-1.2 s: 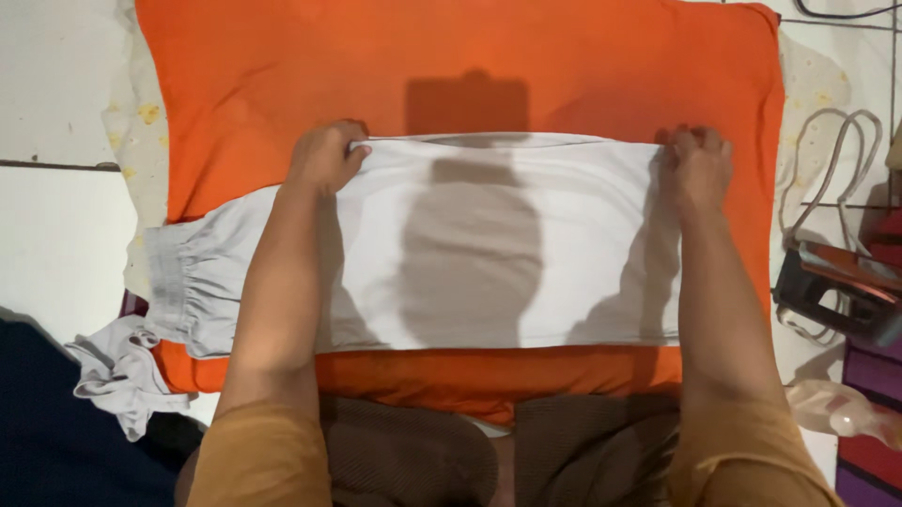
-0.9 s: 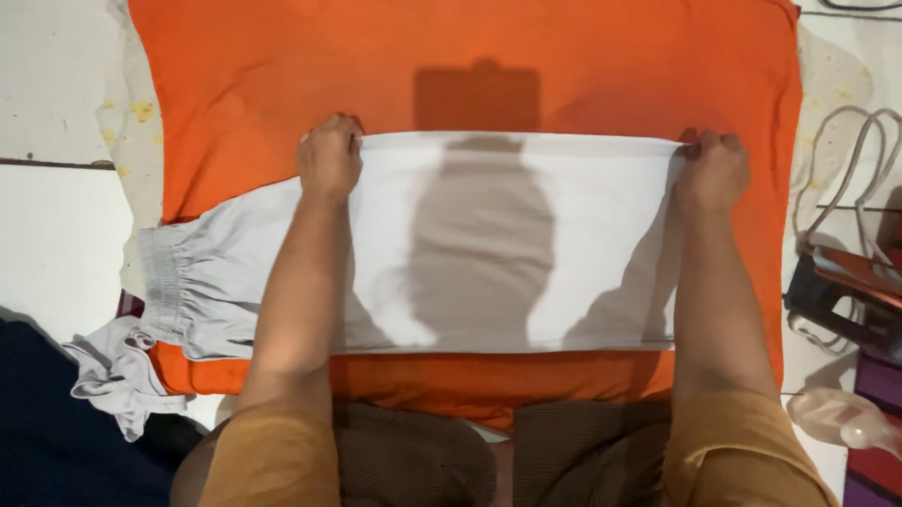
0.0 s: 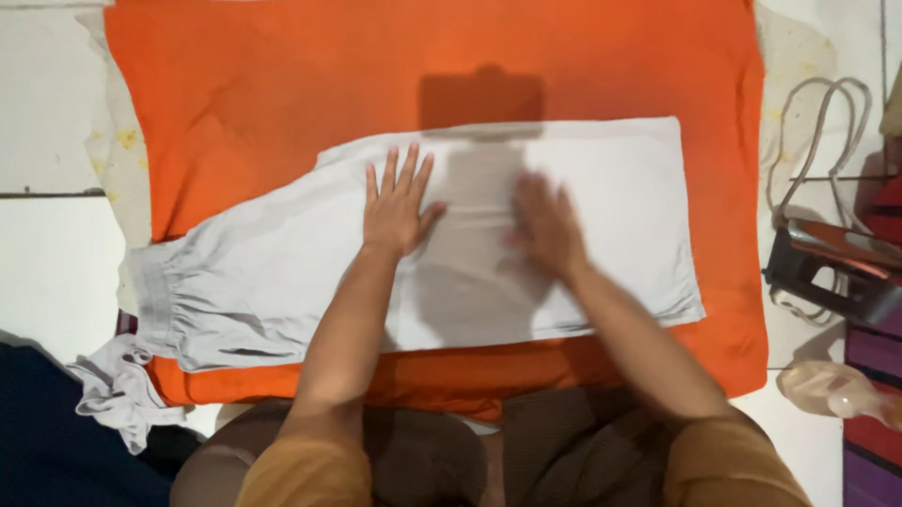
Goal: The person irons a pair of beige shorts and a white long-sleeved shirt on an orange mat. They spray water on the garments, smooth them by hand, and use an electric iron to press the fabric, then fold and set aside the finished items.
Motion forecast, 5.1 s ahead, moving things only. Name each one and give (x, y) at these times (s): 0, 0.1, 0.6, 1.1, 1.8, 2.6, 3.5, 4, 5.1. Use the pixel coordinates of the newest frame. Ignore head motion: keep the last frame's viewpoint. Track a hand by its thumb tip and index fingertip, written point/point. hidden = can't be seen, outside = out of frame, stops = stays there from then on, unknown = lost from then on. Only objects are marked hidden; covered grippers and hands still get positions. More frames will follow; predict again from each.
clear spray bottle with yellow nozzle: (837, 392) (837, 392) (837, 392) (837, 392) (886, 369) (596, 388) (797, 374) (880, 361) (848, 385)
corded electric iron: (837, 270) (837, 270) (837, 270) (837, 270) (837, 270) (837, 270) (837, 270) (837, 270) (613, 249)
left hand: (443, 210)/(429, 159) (415, 234)/(404, 184) (403, 280)/(390, 233) (481, 302)/(471, 250) (483, 328)/(471, 278) (329, 361)/(315, 347) (435, 338)/(413, 334) (637, 337)/(634, 294) (250, 334)/(250, 343)
right hand: (517, 226)/(526, 177) (527, 248)/(546, 196) (480, 265)/(513, 214) (686, 250)/(745, 253) (860, 346)/outside (543, 377)/(545, 360) (744, 350)/(742, 322) outside (581, 265)/(615, 227)

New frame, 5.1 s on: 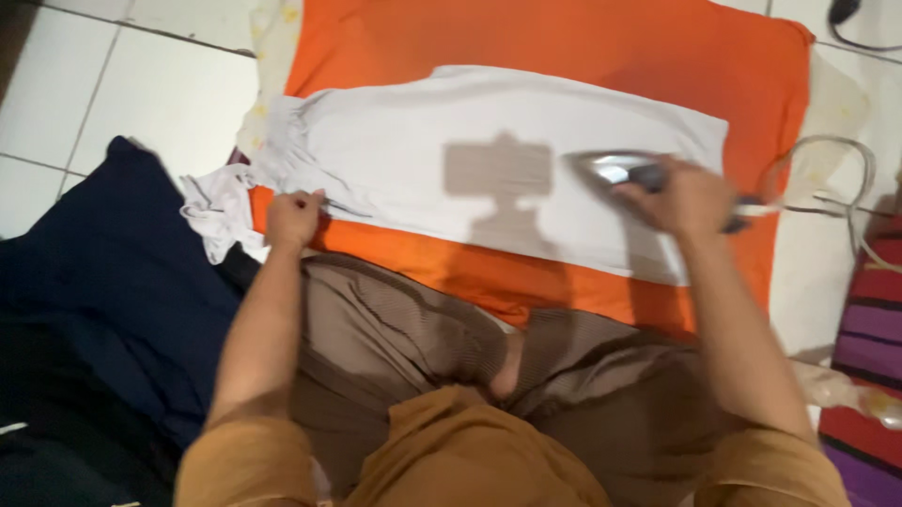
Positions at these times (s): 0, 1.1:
corded electric iron: (651, 186) (430, 218)
right hand: (621, 195)/(658, 170) (402, 232)/(427, 213)

